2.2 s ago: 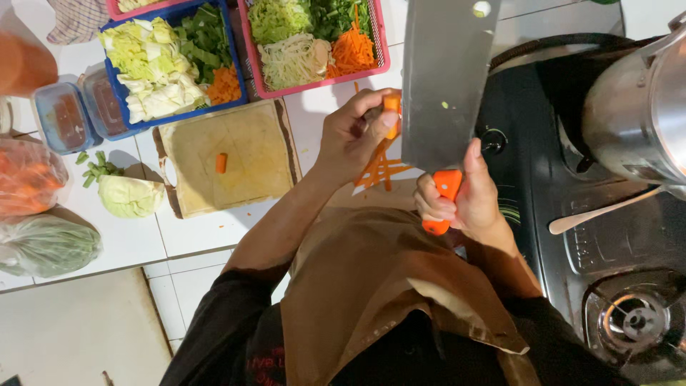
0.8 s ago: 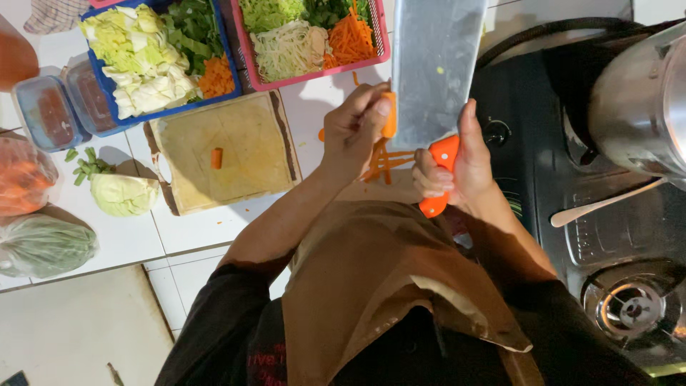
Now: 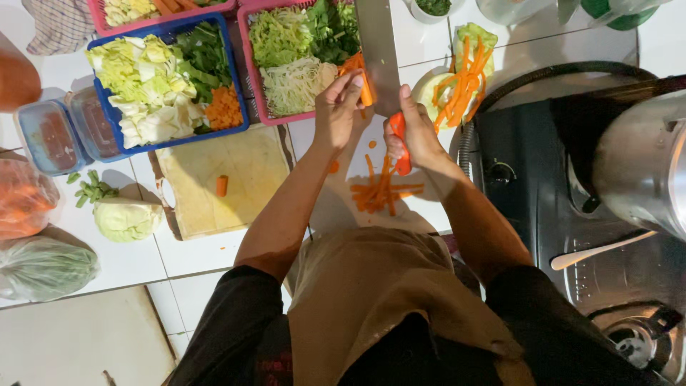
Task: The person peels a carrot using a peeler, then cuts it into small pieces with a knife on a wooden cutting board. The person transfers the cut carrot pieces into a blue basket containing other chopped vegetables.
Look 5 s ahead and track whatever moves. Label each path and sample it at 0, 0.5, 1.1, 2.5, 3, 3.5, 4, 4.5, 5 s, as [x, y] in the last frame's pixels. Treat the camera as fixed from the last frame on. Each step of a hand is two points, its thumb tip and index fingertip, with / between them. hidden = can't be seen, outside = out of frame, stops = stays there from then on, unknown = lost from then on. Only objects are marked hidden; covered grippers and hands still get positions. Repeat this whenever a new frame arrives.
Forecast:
orange-handled cleaver: [382, 73] [381, 76] [387, 73] [355, 168] [350, 173] [390, 167] [415, 137] [425, 135] [424, 138]
short peeled carrot piece: [364, 88] [362, 91] [359, 91] [372, 157] [374, 165] [375, 165] [380, 161] [372, 160] [377, 172]
left hand: [358, 79]/[365, 71] [358, 80]/[364, 73] [352, 81]/[355, 75] [400, 207]/[386, 117] [402, 246]/[392, 136] [357, 187]/[378, 117] [364, 149]/[384, 144] [353, 142]/[388, 136] [357, 159]/[396, 151]
right hand: [410, 86]/[402, 137] [407, 90]/[398, 142] [406, 79]/[393, 123] [388, 239]/[395, 160] [381, 216]/[397, 161] [409, 232]/[395, 162] [458, 179]/[424, 232] [472, 178]/[439, 241] [473, 175]/[422, 236]

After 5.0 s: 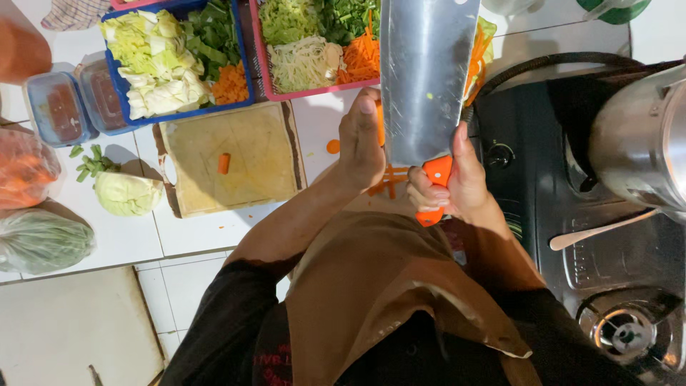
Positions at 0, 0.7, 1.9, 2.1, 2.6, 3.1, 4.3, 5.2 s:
orange-handled cleaver: [424, 91] [401, 55] [358, 91] [354, 103] [358, 126] [360, 135] [426, 89] [445, 91]
short peeled carrot piece: [381, 122] hidden [375, 84] [377, 89] [377, 101] [383, 104] [400, 95] [389, 116]
left hand: [362, 104]/[398, 104] [345, 51]/[356, 64] [366, 76]/[381, 72] [376, 91]/[391, 73] [352, 139]/[394, 79] [404, 166]/[393, 93] [400, 119]/[393, 75] [379, 121]/[386, 89]
right hand: [471, 125]/[424, 188] [436, 55]/[422, 107] [380, 139]/[393, 94] [382, 150]/[399, 97] [389, 173]/[403, 110] [382, 171]/[404, 116] [440, 163]/[413, 176] [490, 132]/[454, 193]

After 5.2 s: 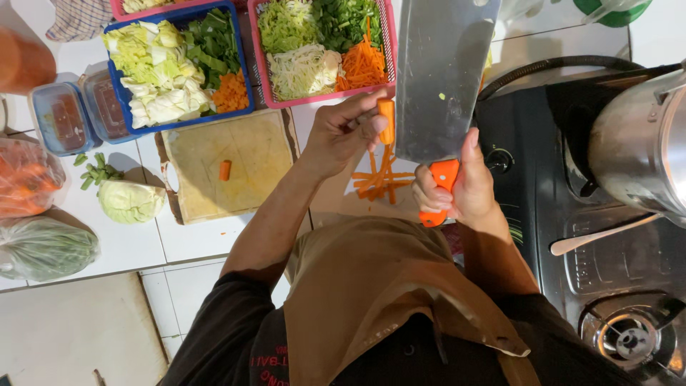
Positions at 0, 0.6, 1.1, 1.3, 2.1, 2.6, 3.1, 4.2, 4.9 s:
orange-handled cleaver: [441, 94] [440, 96] [434, 94] [430, 91] [408, 71] [401, 61] [410, 55] [391, 59] [370, 87]
short peeled carrot piece: [386, 120] [386, 128] [384, 130] [384, 128] [379, 89] [375, 86] [369, 80] [375, 82] [275, 186]
left hand: [376, 125]/[382, 93] [383, 129]/[398, 108] [381, 130]/[397, 117] [383, 127]/[396, 110] [382, 83]/[389, 74] [378, 85]/[385, 81] [371, 77]/[376, 70] [373, 78]/[378, 70] [281, 190]/[275, 183]
right hand: [485, 134]/[452, 194] [484, 132]/[410, 140] [477, 128]/[418, 165] [473, 121]/[445, 184] [446, 73]/[421, 123] [441, 70]/[416, 123] [440, 70]/[409, 114] [418, 83]/[401, 133] [366, 101]/[371, 118]

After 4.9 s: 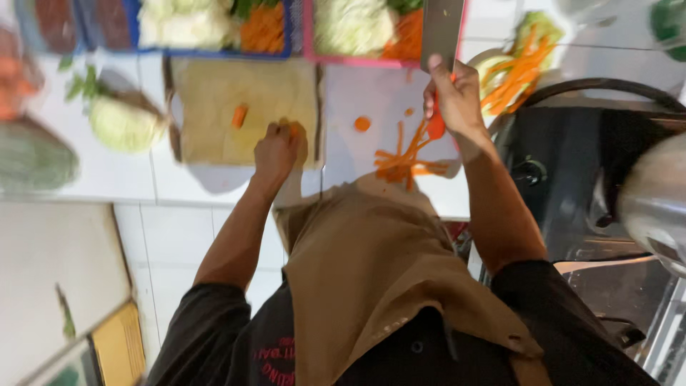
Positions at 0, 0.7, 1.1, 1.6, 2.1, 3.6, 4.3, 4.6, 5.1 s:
orange-handled cleaver: [442, 45] [305, 134] [306, 130] [306, 130] [306, 129] [304, 132] stops
left hand: [299, 136]/[293, 127] [295, 120]/[292, 119] [299, 119]/[295, 121] [297, 121]/[297, 121] stops
right hand: [434, 60]/[428, 81] [336, 164]/[313, 133] [336, 163]/[314, 130] [336, 162]/[315, 132] [339, 161]/[317, 131] [339, 164]/[318, 132] [335, 167]/[313, 134] stops

